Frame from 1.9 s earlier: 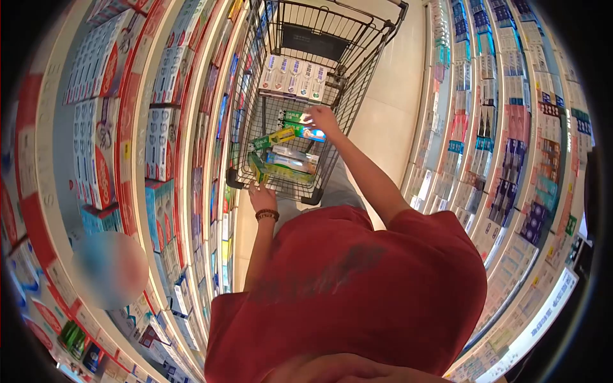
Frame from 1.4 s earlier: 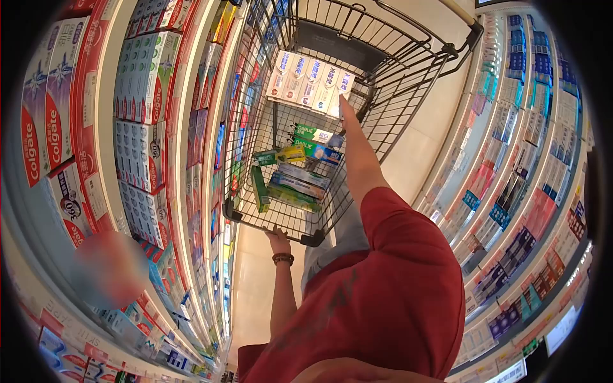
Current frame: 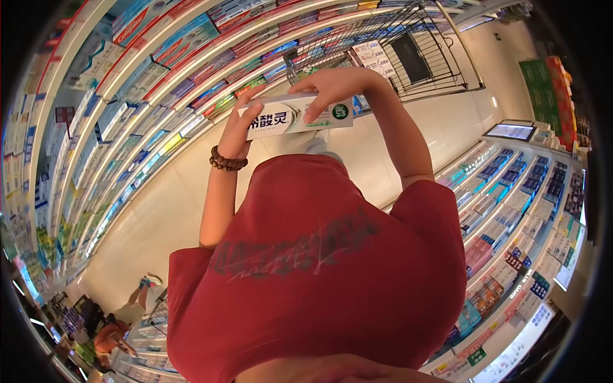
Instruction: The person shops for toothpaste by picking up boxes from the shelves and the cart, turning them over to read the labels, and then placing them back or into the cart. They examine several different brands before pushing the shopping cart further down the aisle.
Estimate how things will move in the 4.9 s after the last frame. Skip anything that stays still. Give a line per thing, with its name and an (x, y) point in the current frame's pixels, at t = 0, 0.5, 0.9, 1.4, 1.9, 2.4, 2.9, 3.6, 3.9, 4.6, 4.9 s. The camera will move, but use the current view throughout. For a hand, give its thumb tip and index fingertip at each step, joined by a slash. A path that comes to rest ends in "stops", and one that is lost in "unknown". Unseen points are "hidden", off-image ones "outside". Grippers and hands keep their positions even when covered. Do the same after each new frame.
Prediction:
pair of white toothpaste boxes with green badge: (297, 115) (210, 161) (200, 155) (154, 191) (104, 238) (82, 248) (65, 254) (48, 256) (44, 252) (46, 261) (46, 257)
left hand: (256, 100)/(264, 89) (189, 166)/(185, 149) (184, 164)/(182, 157) (148, 196)/(150, 192) (105, 241)/(107, 238) (86, 250)/(86, 248) (72, 258)/(71, 255) (56, 255)/(47, 250) (50, 249)/(41, 245) (50, 264)/(43, 250) (54, 259)/(45, 249)
right hand: (307, 117)/(295, 97) (251, 110)/(242, 93) (225, 98)/(218, 106) (167, 144)/(168, 149) (103, 199)/(109, 206) (85, 228)/(82, 225) (68, 241)/(65, 238) (55, 248)/(46, 246) (50, 245)/(42, 242) (55, 260)/(48, 247) (55, 255)/(46, 246)

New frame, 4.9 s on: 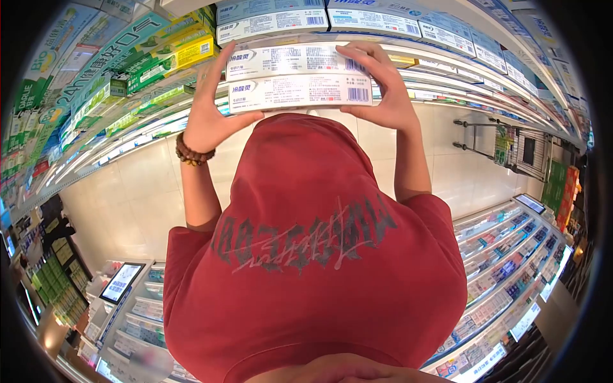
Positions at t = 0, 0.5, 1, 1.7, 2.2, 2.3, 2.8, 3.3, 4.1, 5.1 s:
pair of white toothpaste boxes with green badge: (299, 77) (282, 32) (272, 26) stops
left hand: (265, 115)/(237, 46) (241, 64)/(231, 14) (230, 56)/(226, 8) (231, 52)/(236, 13) (228, 42)/(236, 12) (227, 40)/(234, 11) (226, 37)/(228, 7) (232, 39)/(228, 1) (236, 37)/(228, 0) (226, 44)/(221, 10)
right hand: (342, 109)/(338, 52) (332, 56)/(320, 5) (323, 45)/outside (318, 37)/outside (317, 28)/outside (321, 23)/(315, 0) (322, 17)/(318, 3) (323, 19)/(320, 3) (344, 19)/outside (337, 18)/outside

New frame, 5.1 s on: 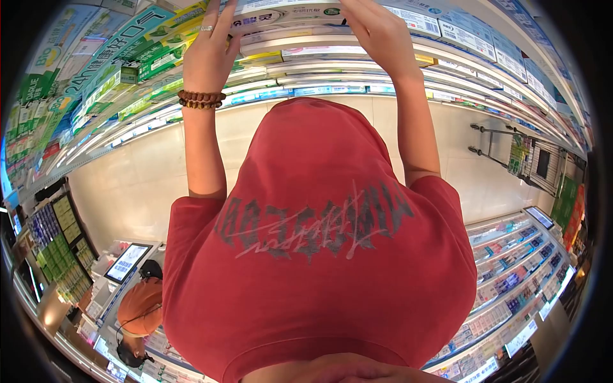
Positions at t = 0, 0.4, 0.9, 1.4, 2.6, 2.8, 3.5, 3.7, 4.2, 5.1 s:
white toothpaste box with blue badge: hidden hidden hidden hidden (532, 159) (535, 161) (557, 165) (553, 173) (553, 170) (515, 133)
left hand: (236, 34)/(231, 0) (282, 75)/(289, 78) (409, 119)/(402, 118) (423, 120)/(416, 120) (515, 155)/(511, 156) (513, 156)/(508, 156) (551, 167)/(552, 154) (548, 179)/(548, 166) (545, 182)/(539, 163) (495, 155)/(490, 137)
right hand: (351, 11)/outside (465, 102)/(458, 94) (520, 193)/(520, 188) (496, 168)/(494, 167) (529, 157)/(526, 162) (532, 159)/(530, 164) (557, 169)/(557, 163) (555, 168)/(554, 161) (560, 159)/(558, 146) (525, 118)/(522, 102)

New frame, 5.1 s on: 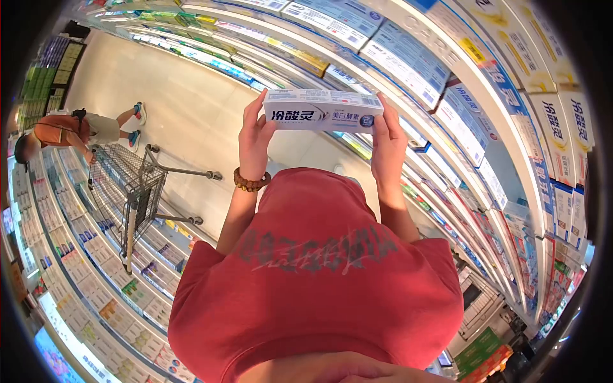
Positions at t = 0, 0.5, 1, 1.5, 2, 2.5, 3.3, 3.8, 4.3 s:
white toothpaste box with blue badge: (323, 111) (247, 32) outside stops
left hand: (272, 123)/(265, 92) (216, 45)/(211, 19) (215, 10)/outside (210, 12)/outside (209, 13)/outside (209, 11)/outside (209, 11)/outside (194, 34)/(197, 39) (237, 103)/(237, 109)
right hand: (375, 117)/(379, 96) (290, 56)/(315, 40) (276, 2)/outside (276, 3)/outside (273, 1)/outside outside (274, 0)/outside (262, 39)/(257, 38) (337, 211)/(334, 212)

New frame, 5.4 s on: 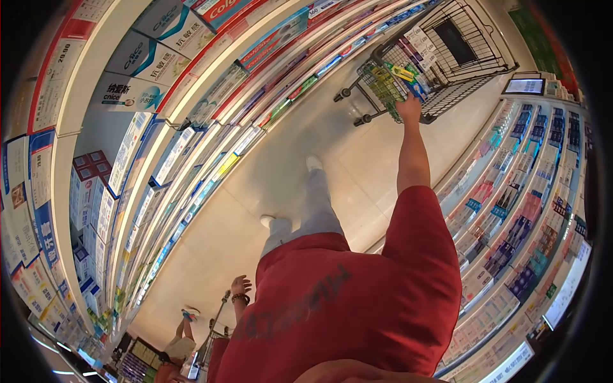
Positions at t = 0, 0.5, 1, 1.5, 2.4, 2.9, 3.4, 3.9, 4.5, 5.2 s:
black wire shopping cart: (433, 62) (405, 100) (331, 170) (303, 193) (304, 192) (305, 185) stops
white toothpaste box with blue badge: hidden hidden hidden (323, 164) (323, 176) (180, 330) (155, 340) (124, 326) (100, 319) (101, 311)
left hand: (241, 277)/(245, 275) (256, 283)/(255, 281) (229, 257)/(229, 250) (235, 242)/(233, 237) (234, 244)/(221, 231) (160, 328)/(154, 315) (149, 341)/(148, 334) (121, 329)/(119, 324) (101, 322)/(96, 324) (97, 313)/(94, 314)
right hand: (397, 104)/(410, 93) (355, 156)/(362, 140) (292, 233)/(297, 226) (308, 178)/(307, 178) (319, 181)/(332, 186) (191, 325)/(186, 314) (150, 333)/(147, 326) (125, 321)/(118, 312) (100, 314)/(92, 311) (94, 305)/(88, 302)

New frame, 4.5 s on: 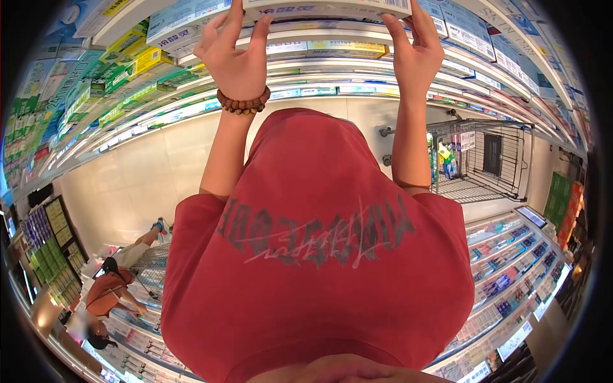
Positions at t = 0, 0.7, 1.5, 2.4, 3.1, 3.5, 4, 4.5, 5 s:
white toothpaste box with blue badge: (326, 7) (313, 10) (316, 10) (316, 13) (316, 14) hidden hidden hidden hidden
left hand: (264, 14)/outside outside (250, 4)/outside (249, 5)/outside (251, 5)/outside (251, 5)/outside (206, 104)/(205, 106) (168, 175)/(169, 181) (180, 187)/(180, 195)
right hand: (388, 16)/outside outside outside outside (372, 1)/outside (386, 4)/outside (385, 52)/(380, 81) (271, 142)/(275, 165) (287, 180)/(285, 199)

